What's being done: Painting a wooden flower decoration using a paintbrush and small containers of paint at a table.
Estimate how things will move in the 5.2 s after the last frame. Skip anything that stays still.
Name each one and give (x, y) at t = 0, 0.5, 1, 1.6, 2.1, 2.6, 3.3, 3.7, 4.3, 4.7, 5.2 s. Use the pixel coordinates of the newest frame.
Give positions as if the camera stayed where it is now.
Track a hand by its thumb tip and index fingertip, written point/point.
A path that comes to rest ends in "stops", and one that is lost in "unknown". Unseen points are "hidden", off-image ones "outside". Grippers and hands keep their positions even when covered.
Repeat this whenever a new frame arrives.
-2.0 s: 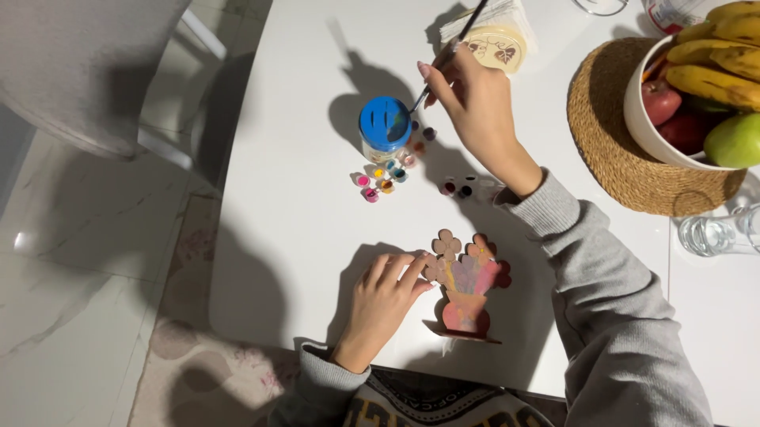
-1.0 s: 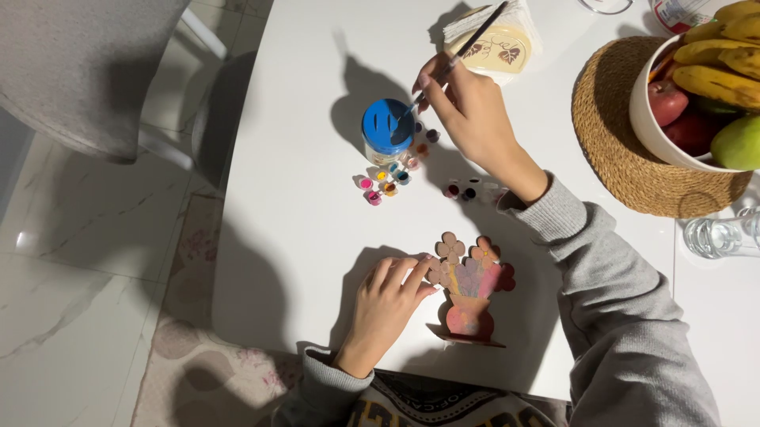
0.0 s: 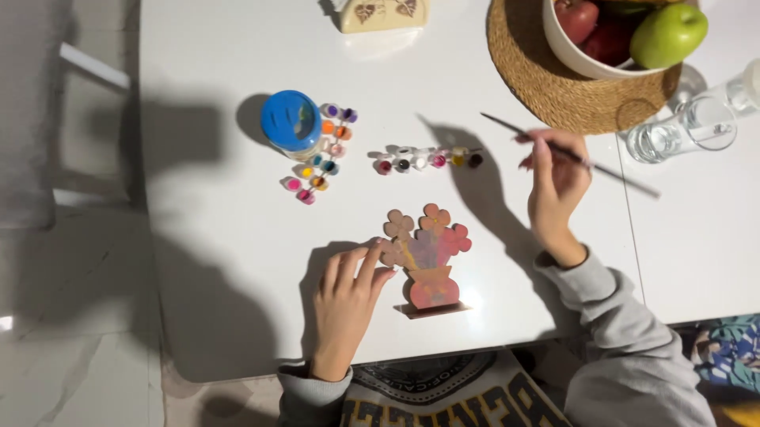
thin dark paintbrush: (570, 155) (522, 205) (528, 208) (511, 210) (512, 211) (512, 210) (512, 204) (513, 207) (512, 206) (505, 205) (501, 208)
wooden flower vase decoration: (427, 262) (427, 262) (427, 262) (427, 262) (427, 262) (427, 262) (427, 262) (427, 262) (427, 262) (430, 272) (425, 280)
left hand: (396, 271)/(377, 246) (392, 272)/(381, 249) (394, 275)/(380, 247) (391, 280)/(379, 247) (390, 278)/(380, 248) (390, 279)/(379, 249) (389, 281)/(377, 251) (390, 279)/(378, 249) (390, 281)/(378, 251) (391, 282)/(378, 251) (397, 270)/(393, 240)
right hand: (543, 139)/(538, 136) (497, 188)/(492, 189) (500, 191)/(492, 192) (486, 214)/(478, 216) (484, 213)/(477, 216) (485, 213)/(478, 217) (479, 208)/(481, 213) (475, 208)/(480, 215) (476, 208)/(480, 216) (494, 199)/(483, 211) (496, 200)/(483, 208)

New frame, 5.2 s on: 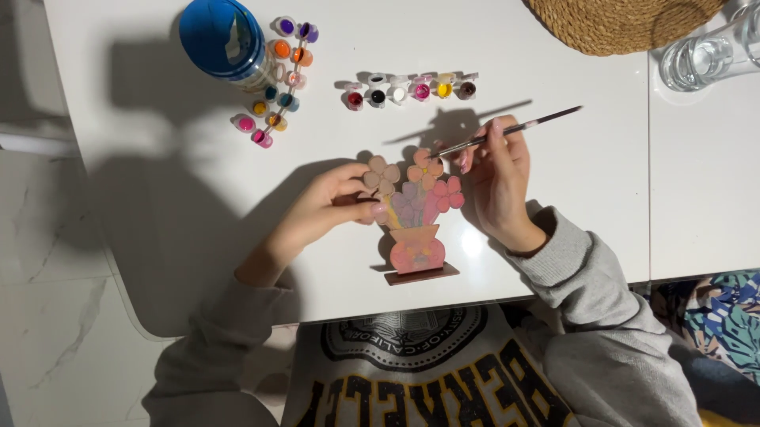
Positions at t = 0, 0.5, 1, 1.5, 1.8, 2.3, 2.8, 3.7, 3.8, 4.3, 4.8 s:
thin dark paintbrush: (505, 132) (543, 128) (550, 116) (536, 99) (533, 95) (555, 86) (571, 142) (558, 151) stops
wooden flower vase decoration: (414, 219) (410, 210) (411, 202) stops
left hand: (384, 209)/(383, 177) (370, 188)/(376, 159) (371, 178)/(379, 151) (371, 178)/(380, 151) (371, 177)/(380, 150) (367, 178)/(379, 150) (363, 177)/(377, 149) (364, 177)/(381, 151) stops
right hand: (499, 122)/(484, 134) (505, 112)/(515, 108) (506, 101)/(515, 101) (487, 84)/(493, 84) (484, 81)/(490, 80) (513, 75)/(515, 78) (531, 135)/(529, 142) (507, 146)/(505, 150) stops

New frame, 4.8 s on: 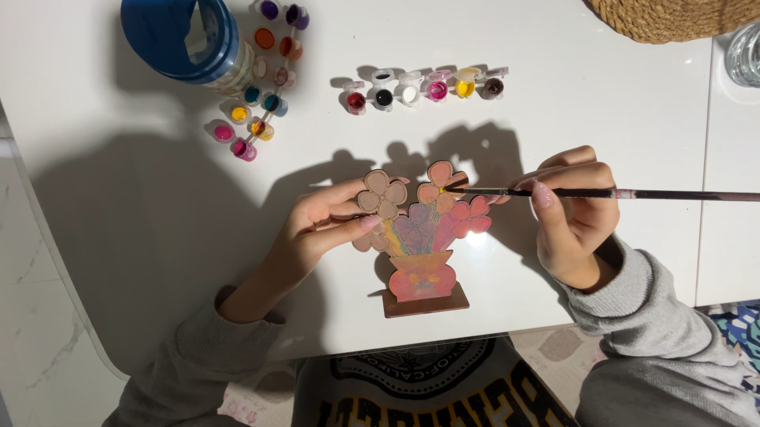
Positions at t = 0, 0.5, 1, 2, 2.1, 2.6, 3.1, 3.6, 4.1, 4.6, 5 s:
thin dark paintbrush: (606, 193) (607, 194) (606, 194) (607, 192) (607, 193) (607, 193) (618, 198) (609, 209) (600, 202) stops
right hand: (545, 183)/(542, 189) (544, 185)/(541, 190) (537, 190)/(536, 195) (538, 187)/(538, 193) (539, 188)/(540, 193) (537, 187)/(537, 193) (568, 186)/(563, 189) (575, 202)/(564, 196) (561, 191)/(556, 195) (554, 193)/(552, 198) (555, 193)/(552, 197)

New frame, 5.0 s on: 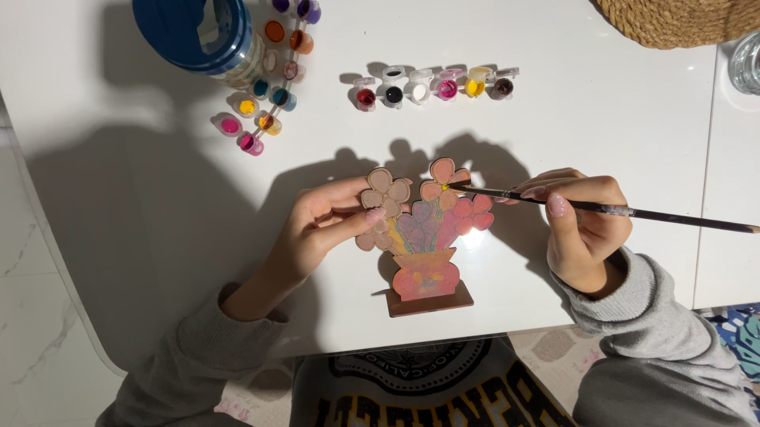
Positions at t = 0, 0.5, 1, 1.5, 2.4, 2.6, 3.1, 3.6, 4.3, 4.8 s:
thin dark paintbrush: (603, 209) (640, 120) (695, 96) (710, 111) (685, 172) (627, 162) (577, 125) (576, 116) (579, 115) (671, 184)
wooden flower vase decoration: (425, 238) (426, 240) (427, 243) (427, 239) (433, 234) (431, 235) (431, 225) stops
left hand: (379, 213)/(398, 187) (376, 209)/(393, 187) (367, 195)/(390, 189) (372, 198)/(386, 181) (377, 195)/(396, 175) (378, 192)/(392, 176) (378, 184)/(392, 173) (381, 182)/(395, 170) (380, 184)/(396, 171) (374, 186)/(392, 173)
right hand: (557, 195)/(553, 200) (654, 104)/(632, 115) (709, 82)/(692, 95) (728, 96)/(709, 107) (661, 146)/(666, 149) (578, 126)/(585, 134) (526, 96)/(534, 104) (528, 90)/(533, 99) (535, 86)/(540, 98) (622, 156)/(624, 162)

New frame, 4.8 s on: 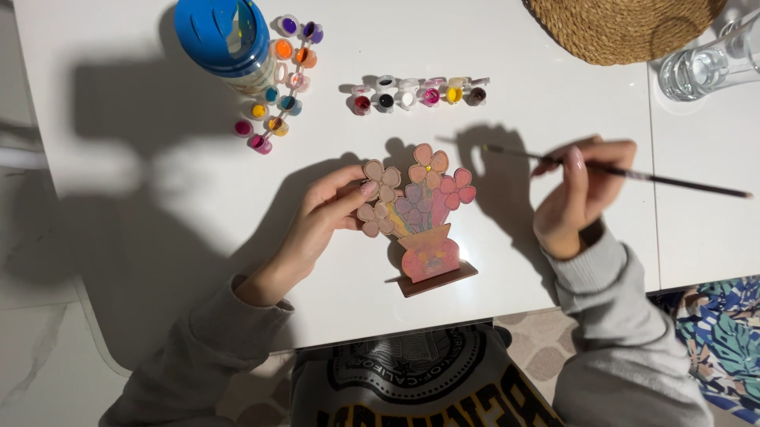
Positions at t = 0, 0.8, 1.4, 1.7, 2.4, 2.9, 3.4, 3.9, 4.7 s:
thin dark paintbrush: (617, 171) (486, 310) (483, 302) (483, 301) (481, 303) (477, 305) (476, 303) (476, 310) (456, 307)
left hand: (370, 188)/(385, 178) (379, 201)/(393, 184) (381, 202)/(394, 183) (379, 203)/(394, 182) (379, 201)/(394, 184) (380, 203)/(394, 186) (378, 202)/(394, 185) (376, 197)/(393, 186) (370, 201)/(383, 186)
right hand: (577, 151)/(579, 156) (458, 283)/(472, 287) (454, 274)/(466, 282) (450, 271)/(462, 280) (447, 274)/(457, 282) (439, 275)/(449, 280) (440, 275)/(452, 279) (440, 282)/(453, 287) (425, 280)/(429, 280)

